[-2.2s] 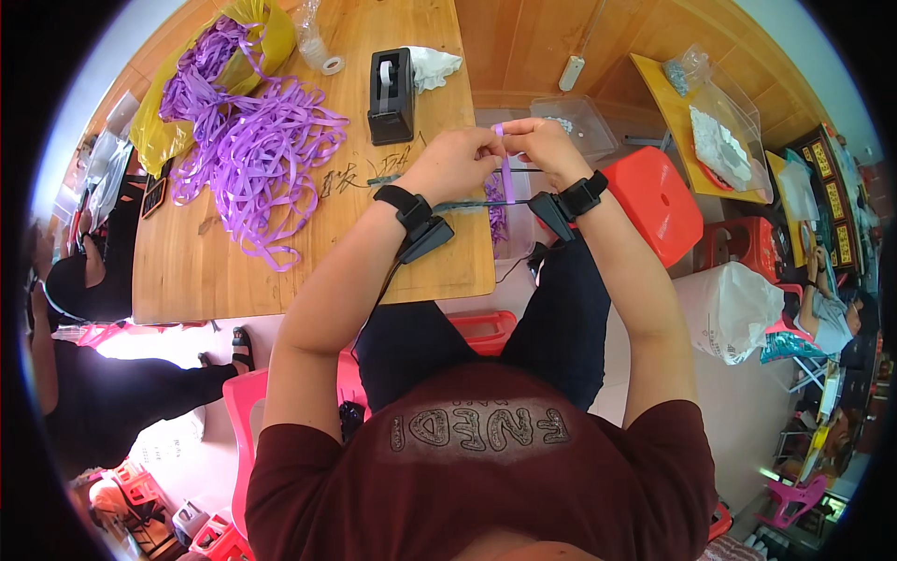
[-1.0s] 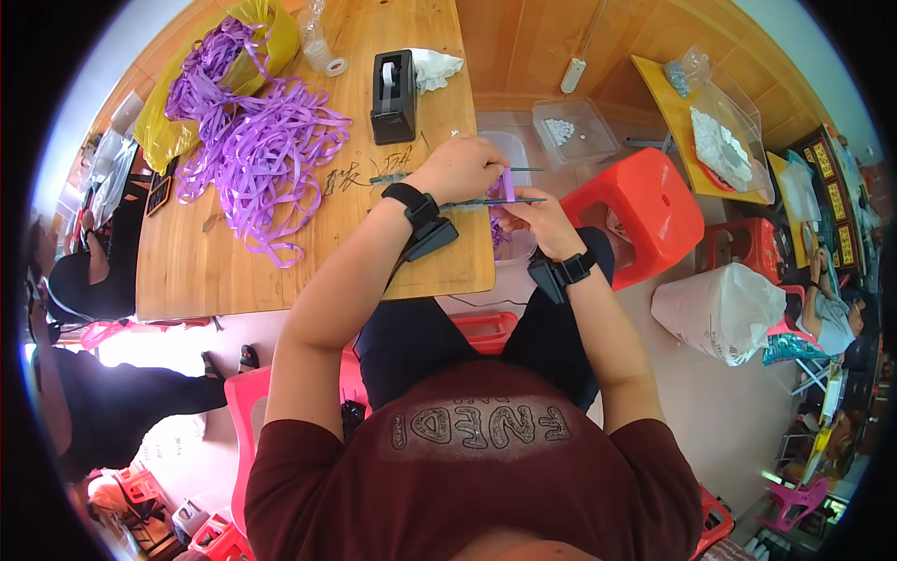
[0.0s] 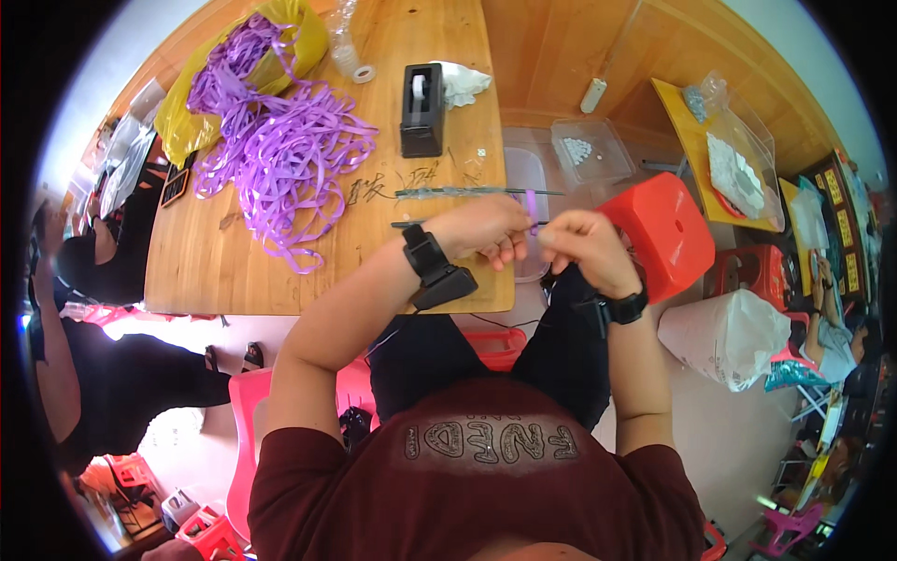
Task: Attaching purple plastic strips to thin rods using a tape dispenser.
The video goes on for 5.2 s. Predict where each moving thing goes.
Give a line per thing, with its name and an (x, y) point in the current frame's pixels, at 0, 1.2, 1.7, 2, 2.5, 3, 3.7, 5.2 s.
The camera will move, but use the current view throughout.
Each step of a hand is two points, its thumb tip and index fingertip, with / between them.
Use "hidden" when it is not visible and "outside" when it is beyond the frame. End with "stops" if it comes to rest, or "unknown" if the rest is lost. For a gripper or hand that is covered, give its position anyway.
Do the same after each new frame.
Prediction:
piece of clear tape: hidden (427, 132) (525, 191) (534, 206) hidden hidden hidden hidden
left hand: (534, 222)/(528, 238) (547, 245)/(531, 257) (539, 247)/(536, 241) (537, 249)/(531, 227) (534, 250)/(528, 226) (534, 248)/(534, 235) (532, 246)/(528, 233) (536, 244)/(533, 239)
right hand: (544, 229)/(542, 240) (427, 141)/(436, 153) (525, 183)/(536, 187) (538, 206)/(549, 203) (550, 198)/(565, 188) (550, 204)/(533, 211) (548, 205)/(537, 207) (538, 205)/(521, 207)

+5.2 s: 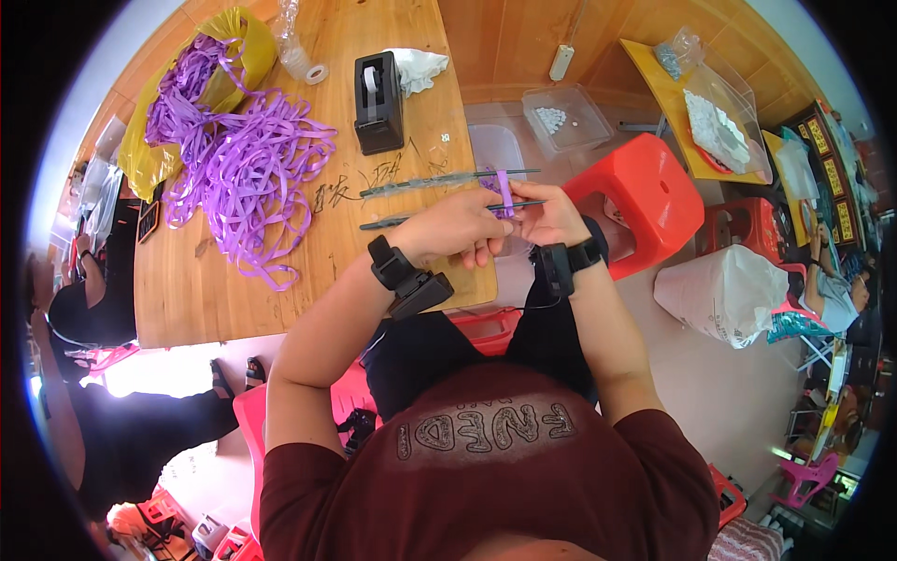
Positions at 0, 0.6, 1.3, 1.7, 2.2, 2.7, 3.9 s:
purple ribbon strip: hidden hidden hidden hidden (393, 209) (396, 189) (431, 217)
left hand: (514, 228)/(511, 222) (504, 226)/(505, 220) (291, 184)/(281, 184) (384, 211)/(384, 205) (314, 176)/(320, 160) (267, 189)/(260, 171) (393, 218)/(391, 210)
right hand: (512, 184)/(495, 189) (514, 180)/(500, 181) (527, 196)/(529, 184) (511, 201)/(509, 166) (475, 217)/(460, 207) (542, 194)/(539, 182) (458, 240)/(457, 207)

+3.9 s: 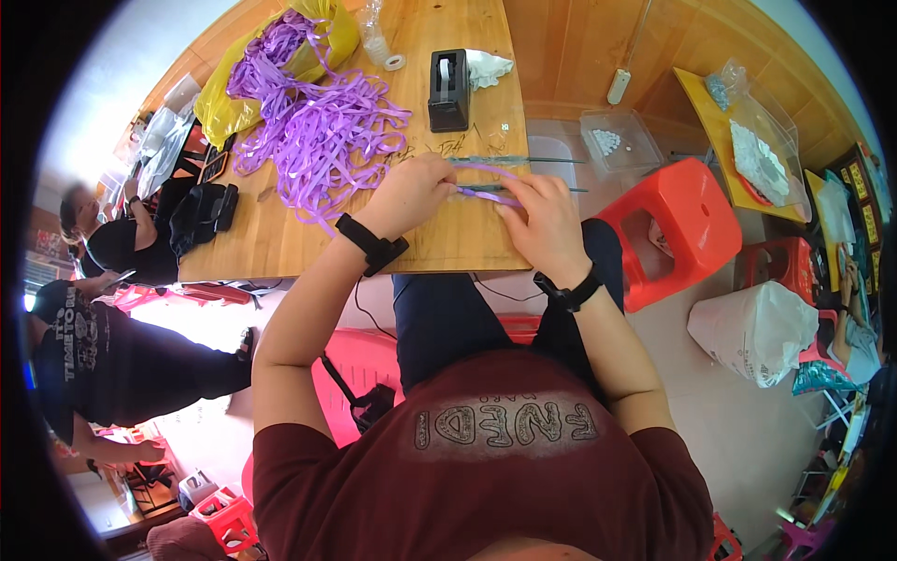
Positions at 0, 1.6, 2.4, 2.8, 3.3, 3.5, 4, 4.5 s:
purple ribbon strip: (485, 189) (577, 176) (549, 208) (547, 216) (545, 230) stops
left hand: (450, 186)/(449, 180) (594, 396)/(607, 478) (555, 192)/(549, 180) (554, 269)/(562, 253) (534, 301)/(531, 304) (527, 315)/(525, 316) (532, 296)/(535, 288) (536, 310)/(532, 304)
right hand: (506, 212)/(508, 182) (587, 159)/(574, 145) (541, 229)/(540, 235) (535, 296)/(537, 304) (534, 291)/(533, 302) (538, 260)/(534, 273) (525, 317)/(530, 324) (553, 272)/(549, 273)

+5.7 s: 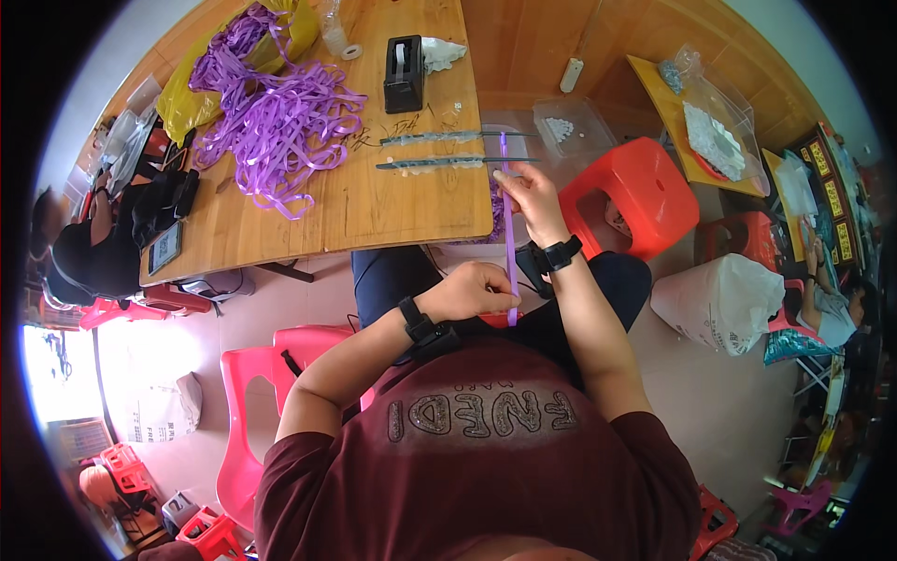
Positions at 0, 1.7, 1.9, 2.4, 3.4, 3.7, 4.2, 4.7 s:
purple ribbon strip: (509, 231) (500, 135) (513, 158) (505, 159) (506, 189) (509, 191) (509, 192) (520, 140)
left hand: (514, 305)/(509, 304) (492, 123)/(492, 125) (507, 135)/(507, 136) (499, 136)/(496, 138) stops
right hand: (501, 175)/(503, 165) (496, 109)/(490, 108) (501, 150)/(501, 152) (491, 180)/(489, 173) (505, 260)/(498, 258) (510, 261)/(501, 254) (510, 265)/(506, 253) (535, 135)/(527, 115)

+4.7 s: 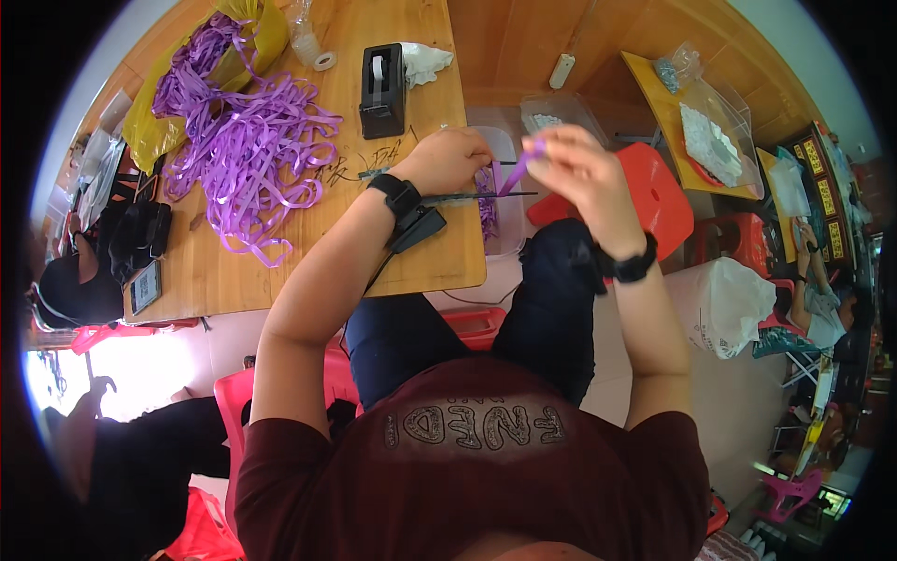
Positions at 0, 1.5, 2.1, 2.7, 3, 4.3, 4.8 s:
purple ribbon strip: (516, 171) (496, 163) (497, 182) (497, 182) (495, 177) hidden (501, 178)
piece of clear tape: hidden hidden hidden hidden hidden (386, 109) (454, 139)
left hand: (485, 159)/(485, 163) (491, 150)/(493, 154) (492, 164)/(488, 164) (489, 164)/(480, 167) (499, 188)/(494, 209) (510, 200)/(506, 225) (507, 202)/(507, 218)
right hand: (534, 175)/(526, 149) (493, 138)/(488, 131) (501, 197)/(486, 181) (497, 208)/(492, 215) (502, 208)/(495, 216) (389, 115)/(396, 125) (455, 129)/(466, 139)

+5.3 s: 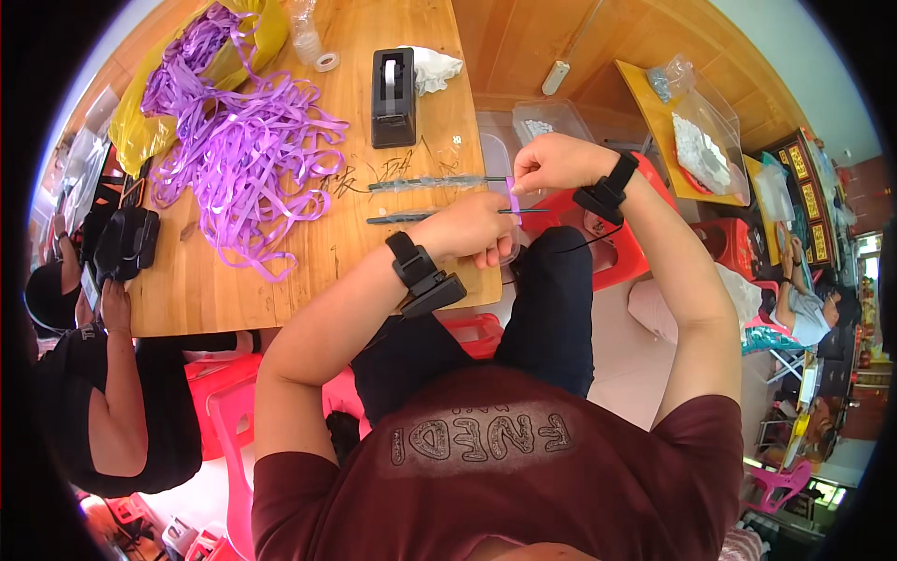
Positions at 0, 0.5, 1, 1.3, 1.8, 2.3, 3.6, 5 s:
purple ribbon strip: (513, 201) (512, 203) (514, 206) (514, 196) (507, 198) (509, 198) (505, 196) (537, 216)
left hand: (515, 222)/(514, 221) (513, 222)/(512, 225) (515, 219)/(509, 232) (515, 219)/(507, 235) (508, 220)/(510, 230) (509, 221)/(511, 227) (508, 221)/(510, 224) (328, 168)/(331, 161)
right hand: (517, 192)/(528, 188) (516, 195)/(557, 182) (526, 193)/(508, 197) (556, 188)/(529, 166) (508, 195)/(488, 195) (530, 171)/(497, 190) (522, 181)/(500, 191) (543, 192)/(532, 199)

